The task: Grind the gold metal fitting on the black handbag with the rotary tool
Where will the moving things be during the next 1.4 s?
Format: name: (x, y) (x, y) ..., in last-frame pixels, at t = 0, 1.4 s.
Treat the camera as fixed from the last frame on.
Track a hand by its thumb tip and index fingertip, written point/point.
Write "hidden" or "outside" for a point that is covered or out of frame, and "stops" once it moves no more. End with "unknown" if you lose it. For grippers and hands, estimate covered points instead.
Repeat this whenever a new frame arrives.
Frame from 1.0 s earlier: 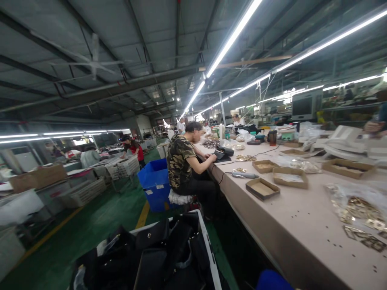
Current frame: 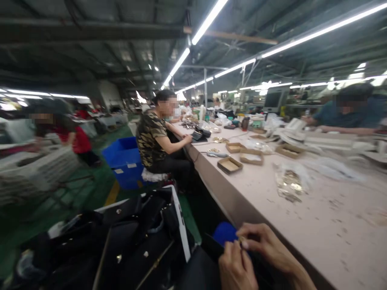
black handbag: (204, 270) (201, 281)

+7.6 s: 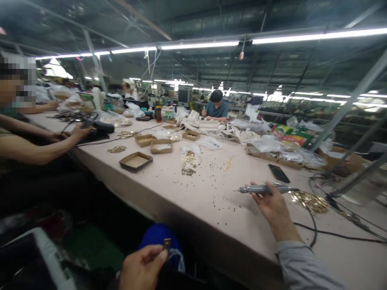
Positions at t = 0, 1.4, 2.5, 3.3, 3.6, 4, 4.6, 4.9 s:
gray rotary tool: (266, 189) (240, 235) (245, 242) (251, 251) (251, 255) (252, 250) (251, 251) (250, 253)
black handbag: (172, 280) outside outside outside outside outside outside outside
gold metal fitting: (167, 244) (194, 257) (194, 260) (194, 260) (194, 261) stops
left hand: (172, 242)/(169, 253) (190, 267)/(194, 269) (191, 261)/(192, 271) (191, 261)/(193, 271) (193, 260)/(194, 272) (191, 264)/(192, 275) stops
right hand: (266, 182)/(268, 185) (234, 227)/(236, 229) (236, 234)/(236, 234) (238, 245)/(243, 237) (238, 250)/(243, 241) (240, 244)/(243, 239) stops

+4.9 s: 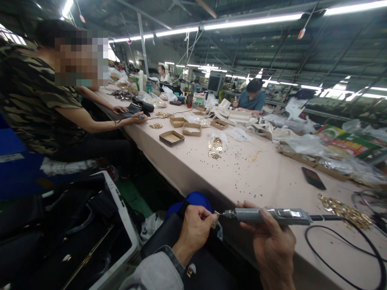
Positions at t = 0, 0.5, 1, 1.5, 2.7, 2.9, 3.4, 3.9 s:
right hand: (263, 208)/(262, 208) (261, 210)/(260, 209) (263, 210)/(262, 210) (262, 211)/(262, 209) (262, 211)/(262, 210) (262, 211)/(263, 210) (262, 211)/(263, 209) (249, 215)/(261, 204)

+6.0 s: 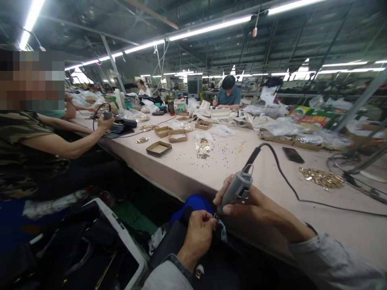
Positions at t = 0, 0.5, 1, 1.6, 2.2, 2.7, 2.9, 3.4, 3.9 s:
gray rotary tool: (235, 192) (243, 195) (249, 199) (250, 203) (251, 200) (267, 206) (241, 212) (221, 212) (222, 213)
black handbag: (176, 246) (174, 249) (174, 257) (176, 258) (174, 260) (187, 267) (190, 261) (184, 250) (184, 253)
gold metal fitting: (216, 217) (213, 217) (210, 224) (212, 221) (210, 221) (200, 239) (199, 236) (208, 230) (209, 231)
left hand: (214, 220)/(213, 225) (213, 219)/(212, 225) (213, 225)/(212, 227) (209, 224)/(214, 224) (209, 224)/(214, 225) (199, 243)/(202, 235) (199, 243)/(202, 232) (206, 236)/(211, 226) (209, 238)/(212, 226)
right hand: (226, 211)/(225, 194) (229, 206)/(230, 195) (234, 210)/(238, 196) (235, 213)/(241, 198) (236, 209)/(243, 196) (259, 194)/(263, 191) (226, 229)/(230, 211) (215, 231)/(211, 219) (216, 233)/(214, 222)

